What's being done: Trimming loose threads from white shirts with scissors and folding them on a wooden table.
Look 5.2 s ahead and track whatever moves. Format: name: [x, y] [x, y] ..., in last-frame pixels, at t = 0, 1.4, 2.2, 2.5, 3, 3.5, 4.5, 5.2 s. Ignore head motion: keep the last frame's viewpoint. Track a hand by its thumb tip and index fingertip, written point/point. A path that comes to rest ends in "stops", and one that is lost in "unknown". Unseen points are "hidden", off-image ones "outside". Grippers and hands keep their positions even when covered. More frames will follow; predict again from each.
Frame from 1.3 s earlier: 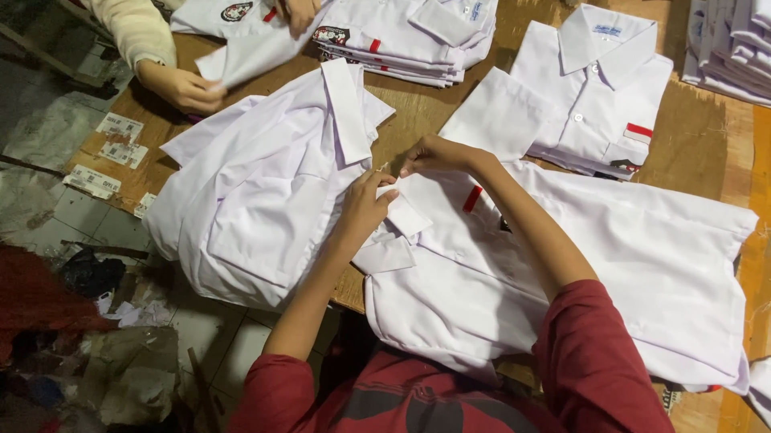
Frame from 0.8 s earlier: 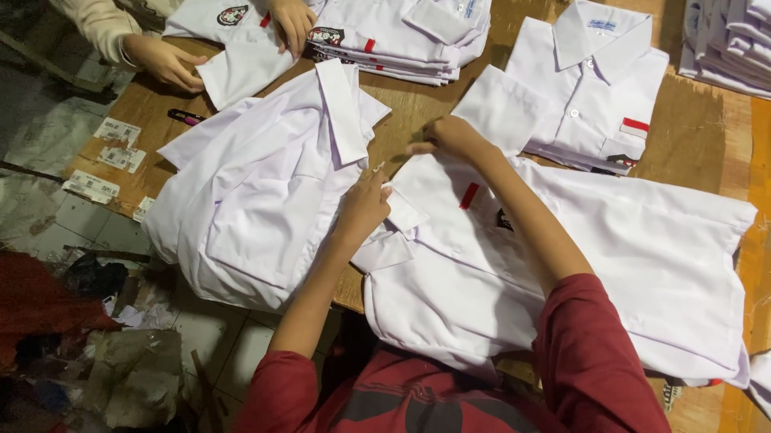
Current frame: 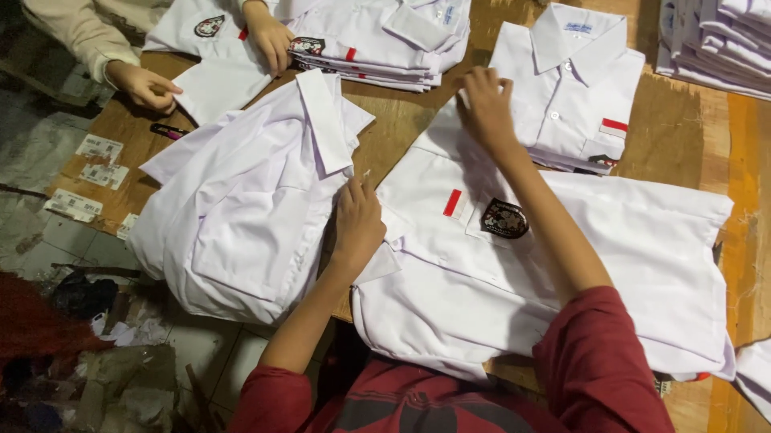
white short-sleeved shirt with pocket badge and red flag patch: [536, 262] [529, 267] [536, 262] [527, 264] [533, 275] [524, 275] [527, 276] [526, 265]
left hand: [373, 209]/[369, 185] [425, 128]/[417, 125] [453, 167]/[451, 161] [454, 342]/[455, 315] [423, 321]/[417, 318] [413, 318]/[423, 296] [418, 144]/[402, 139] [468, 231]/[469, 225]
right hand: [460, 96]/[457, 86] [727, 193]/[736, 230] [756, 240]/[763, 248] [711, 344]/[706, 361] outside [701, 422]/[711, 403] [712, 212]/[722, 222] [631, 277]/[638, 269]

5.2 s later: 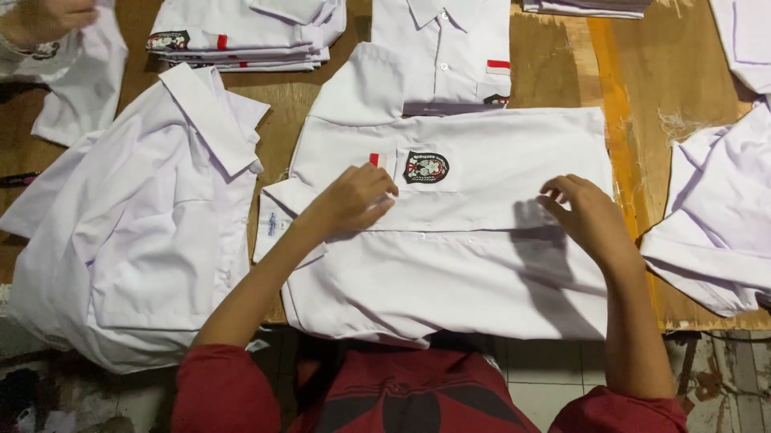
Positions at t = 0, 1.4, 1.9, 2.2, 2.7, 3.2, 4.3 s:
left hand: [390, 202]/[390, 196] [414, 218]/[409, 219] [387, 201]/[391, 207] [372, 201]/[367, 197] [361, 231]/[357, 224] [354, 228]/[351, 224] [369, 224]/[357, 221]
right hand: [543, 204]/[546, 195] [611, 219]/[622, 206] [573, 199]/[578, 185] [389, 239]/[386, 232] [384, 233]/[384, 225] [376, 230]/[375, 225] [378, 223]/[375, 218]

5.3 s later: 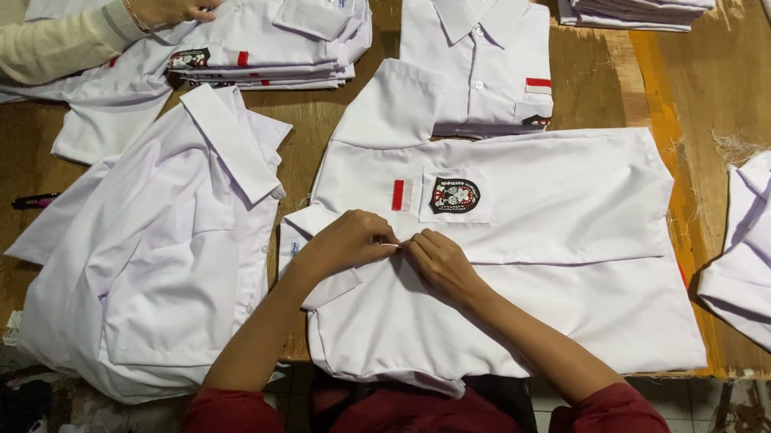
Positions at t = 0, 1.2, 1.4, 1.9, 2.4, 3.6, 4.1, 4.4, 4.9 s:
left hand: [398, 254]/[389, 249] [402, 248]/[386, 252] [401, 249]/[385, 251] [400, 248]/[396, 247] [401, 242]/[395, 224] [397, 246]/[390, 195] stops
right hand: [403, 247]/[407, 252] [402, 248]/[403, 246] [402, 249]/[403, 247] [424, 260]/[420, 255] [486, 251]/[484, 249] [468, 261]/[466, 257] [466, 259]/[466, 254] [466, 243]/[461, 240] [456, 252]/[456, 248]

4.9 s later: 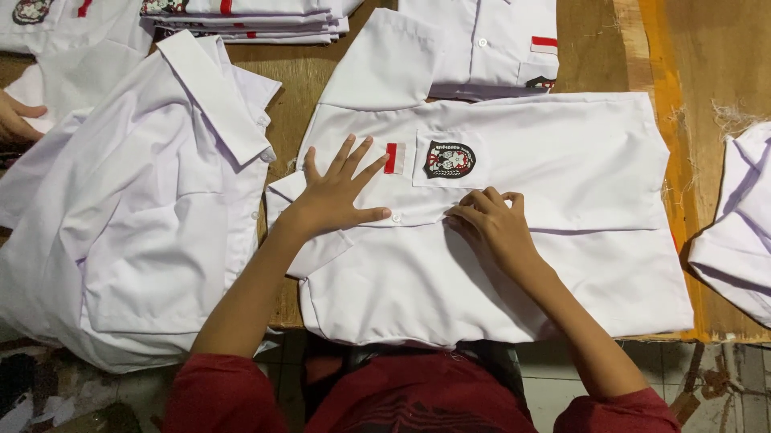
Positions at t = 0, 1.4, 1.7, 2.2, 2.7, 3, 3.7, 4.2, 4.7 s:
left hand: [391, 212]/[384, 159] [448, 211]/[445, 208] [448, 216]/[442, 216] [449, 214]/[453, 204] [449, 216]/[450, 207] [449, 217]/[447, 212] [448, 216]/[444, 214] [454, 220]/[448, 212] [512, 217]/[504, 209]
right hand: [452, 218]/[452, 215] [463, 214]/[459, 212] [460, 215]/[462, 216] [459, 213]/[462, 216] [514, 216]/[507, 210] [519, 220]/[516, 212] [517, 214]/[510, 209] [505, 220]/[505, 205] [518, 214]/[516, 209]

